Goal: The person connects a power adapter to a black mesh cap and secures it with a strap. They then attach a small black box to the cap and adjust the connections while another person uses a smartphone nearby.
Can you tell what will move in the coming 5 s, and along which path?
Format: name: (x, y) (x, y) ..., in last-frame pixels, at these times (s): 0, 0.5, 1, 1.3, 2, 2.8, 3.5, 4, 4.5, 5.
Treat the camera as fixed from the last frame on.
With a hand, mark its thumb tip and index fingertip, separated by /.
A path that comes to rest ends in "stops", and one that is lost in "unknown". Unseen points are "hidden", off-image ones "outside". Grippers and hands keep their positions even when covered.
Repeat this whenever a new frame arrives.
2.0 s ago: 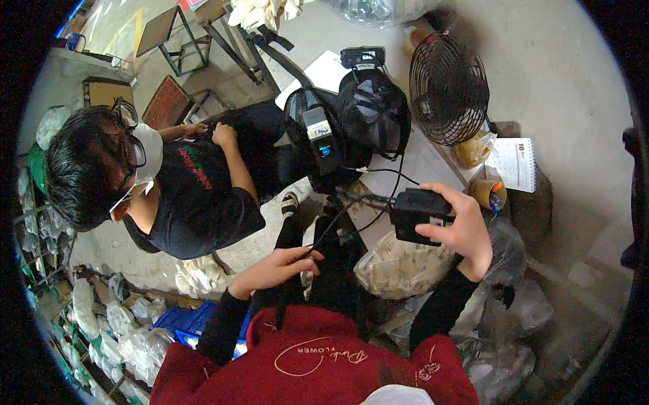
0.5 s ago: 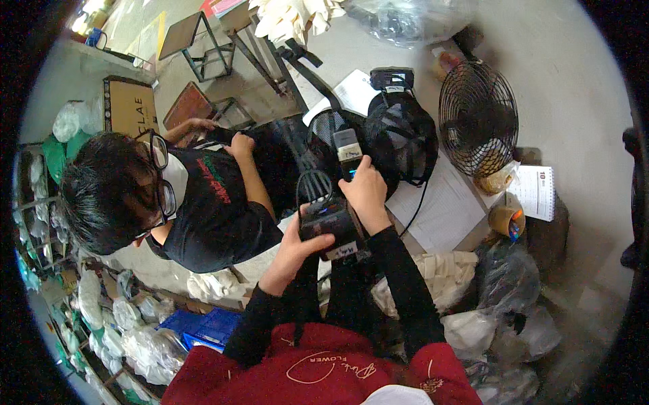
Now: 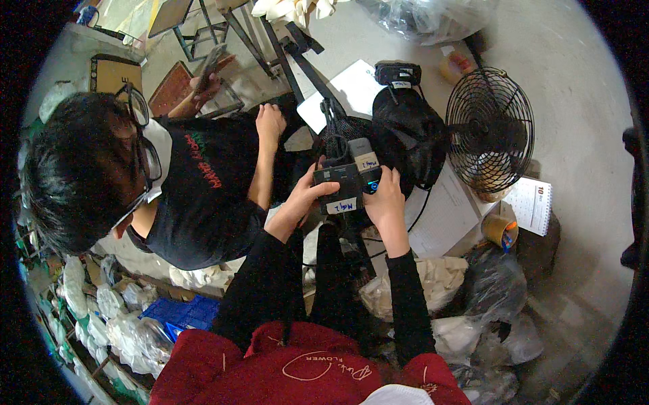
black electronic box with cables: (340, 189) (345, 187) (348, 188) (355, 183) (354, 172) (359, 176) (363, 220) (356, 205) (358, 172) (355, 165)
grey power bank with display: (366, 164) (375, 173) (378, 156) (381, 155) (379, 150) (390, 160) stops
left hand: (335, 181)/(335, 166) (346, 184)/(329, 171) (349, 188)/(334, 170) (351, 178)/(347, 161) (338, 157)/(329, 148) (331, 174)/(332, 160) (342, 222)/(360, 200) (362, 233)/(343, 180) (330, 173)/(326, 161) (335, 190)/(329, 157)
right hand: (363, 190)/(385, 167) (377, 172)/(390, 161) (374, 186)/(398, 159) (383, 184)/(395, 165) (346, 191)/(362, 159) (344, 190)/(381, 161) (366, 239)/(359, 228) (350, 237)/(371, 202) (353, 197)/(379, 171) (358, 192)/(378, 170)

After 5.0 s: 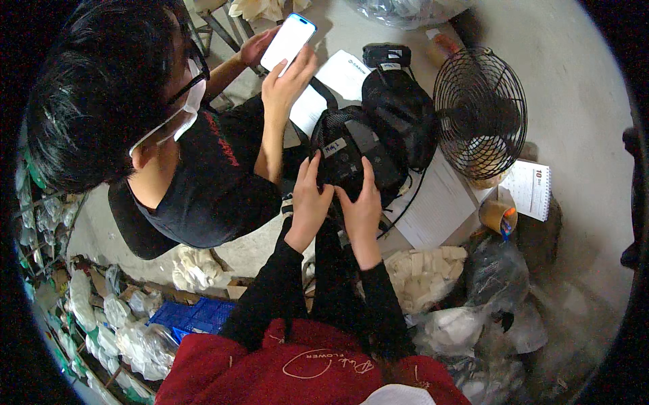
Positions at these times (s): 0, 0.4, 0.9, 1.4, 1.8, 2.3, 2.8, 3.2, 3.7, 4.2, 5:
black electronic box with cables: (341, 158) (341, 156) (342, 157) (337, 164) (337, 164) (337, 164) (337, 164) (334, 158) (330, 160) (331, 168) (336, 168)
black mesh pouch with strap: (360, 150) (360, 158) (359, 157) (357, 162) (354, 165) (357, 167) (353, 166) (351, 164) (349, 165) (351, 172) (355, 171)
left hand: (324, 184)/(315, 152) (354, 165)/(322, 147) (371, 171)/(317, 144) (326, 191)/(313, 173) (325, 196)/(328, 199) (333, 207)/(336, 204) (333, 196)/(337, 200) (337, 208)/(337, 210) (340, 206)/(341, 206) (349, 213)/(346, 222) (358, 215)/(350, 221)
right hand: (347, 185)/(366, 162) (398, 163)/(399, 164) (398, 172)/(398, 169) (399, 190)/(407, 185) (407, 190)/(401, 183) (354, 231)/(375, 218) (358, 222)/(359, 210) (359, 206)/(357, 199) (387, 205)/(375, 201) (385, 208)/(379, 198) (394, 221)/(388, 217)

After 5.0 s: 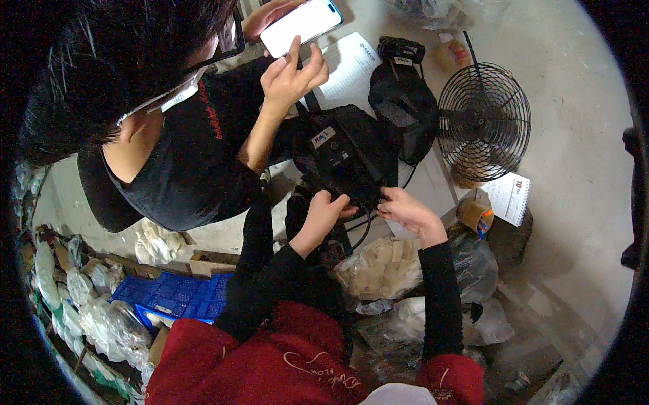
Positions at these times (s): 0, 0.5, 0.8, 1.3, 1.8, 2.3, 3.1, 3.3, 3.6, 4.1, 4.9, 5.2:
black electronic box with cables: (331, 148) (328, 149) (329, 148) (356, 154) (352, 154) (352, 154) (352, 154) (351, 155) (349, 151) (374, 157) (380, 216) (367, 212)
black mesh pouch with strap: (348, 154) (345, 156) (345, 158) (361, 166) (367, 171) (367, 171) (362, 170) (367, 167) (367, 168) (359, 173) (356, 157) (356, 162)
left hand: (345, 197)/(337, 203) (337, 190)/(334, 198) (313, 150)/(304, 154) (347, 161)/(335, 160) (334, 193)/(331, 181) (325, 133)/(319, 121) (340, 212)/(344, 203) (339, 181)/(336, 152) (341, 173)/(336, 131) (350, 189)/(369, 148) (339, 223)/(386, 182) (333, 211)/(376, 193)
right hand: (378, 207)/(372, 203) (369, 204)/(369, 198) (381, 174)/(389, 173) (396, 166)/(398, 163) (374, 229)/(380, 223) (391, 221)/(398, 212) (372, 237)/(373, 235) (376, 210)/(378, 203) (387, 168)/(392, 150) (356, 163)/(375, 135) (350, 220)/(352, 208) (364, 222)/(366, 208)

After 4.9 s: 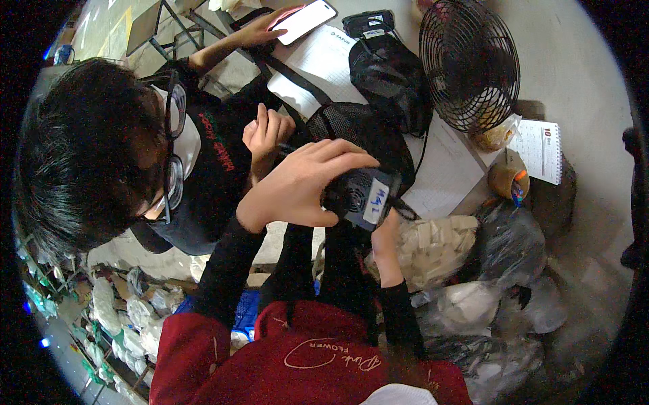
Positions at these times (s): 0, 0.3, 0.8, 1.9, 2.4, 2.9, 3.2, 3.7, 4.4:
black electronic box with cables: (361, 196) (366, 197) (364, 188) (363, 183) (353, 181) hidden hidden hidden hidden
black mesh pouch with strap: (365, 144) (366, 149) (366, 151) (370, 157) (368, 161) (365, 161) (366, 160) (364, 162) (370, 160)
left hand: (330, 212)/(369, 160) (336, 202)/(379, 175) (337, 189)/(378, 170) (342, 185)/(363, 156) (329, 172)/(314, 161) (312, 152)/(315, 149) (313, 155)/(312, 149) (308, 148)/(308, 142) (307, 138)/(312, 129)
right hand: (371, 210)/(372, 197) (385, 209)/(387, 194) (369, 214)/(378, 202) (357, 221)/(358, 217) (364, 199)/(370, 184) (360, 195)/(363, 171) (364, 194)/(368, 173) (364, 193)/(358, 166) (330, 138)/(332, 126)

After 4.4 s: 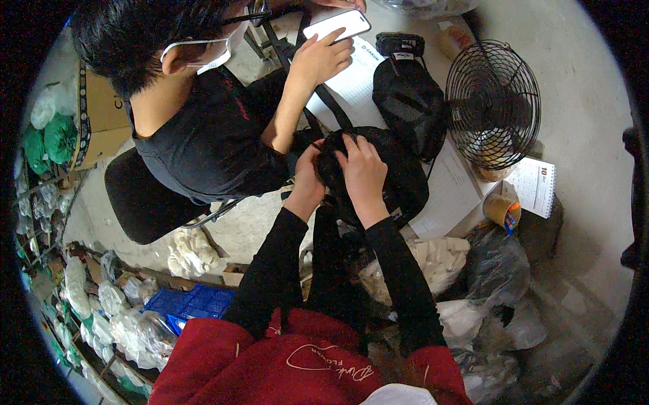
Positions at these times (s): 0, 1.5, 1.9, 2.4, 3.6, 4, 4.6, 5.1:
black mesh pouch with strap: (380, 177) (379, 181) (367, 172) (374, 174) (382, 184) stops
left hand: (320, 147)/(326, 138) (337, 135)/(339, 132) (342, 192)/(328, 179) (362, 240)/(378, 230) (384, 186)/(384, 180) (380, 187)/(382, 180) (341, 128)/(335, 126) (345, 125)/(337, 117)
right hand: (344, 150)/(347, 139) (360, 135)/(369, 140) (370, 170)/(377, 162) (369, 241)/(370, 243) (377, 240)/(382, 241) (383, 214)/(397, 211) (393, 210)/(399, 212) (393, 212)/(398, 213)

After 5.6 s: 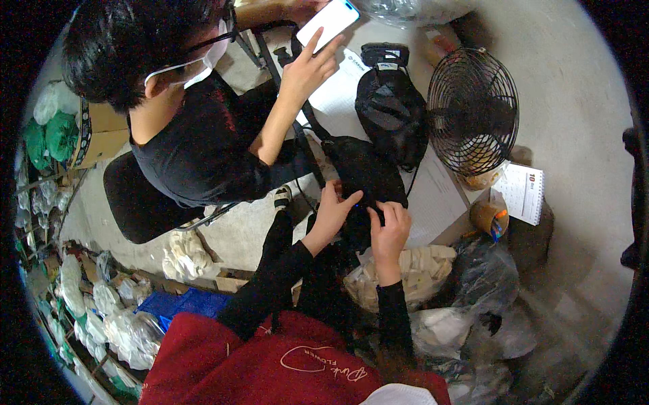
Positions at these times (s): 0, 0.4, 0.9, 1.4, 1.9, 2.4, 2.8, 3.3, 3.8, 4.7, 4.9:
black mesh pouch with strap: (369, 185) (366, 197) (365, 216) (361, 237) (378, 259) (432, 314) (356, 324) (288, 340) (306, 335) (374, 213) (373, 208)
left hand: (359, 192)/(342, 180) (352, 214)/(338, 198) (364, 218)/(347, 195) (351, 246)/(345, 223) (371, 282)/(367, 247) (400, 260)/(408, 232) (370, 231)/(367, 254) (311, 294)/(336, 268) (321, 275)/(359, 255) (363, 174)/(357, 163) (361, 168)/(358, 156)
right hand: (371, 210)/(381, 205) (374, 222)/(381, 224) (373, 238)/(382, 242) (355, 271)/(363, 274) (397, 296)/(400, 296) (425, 339)/(420, 340) (355, 374)/(340, 371) (307, 373)/(293, 376) (352, 359)/(331, 371) (401, 236)/(399, 233) (396, 228)/(389, 225)

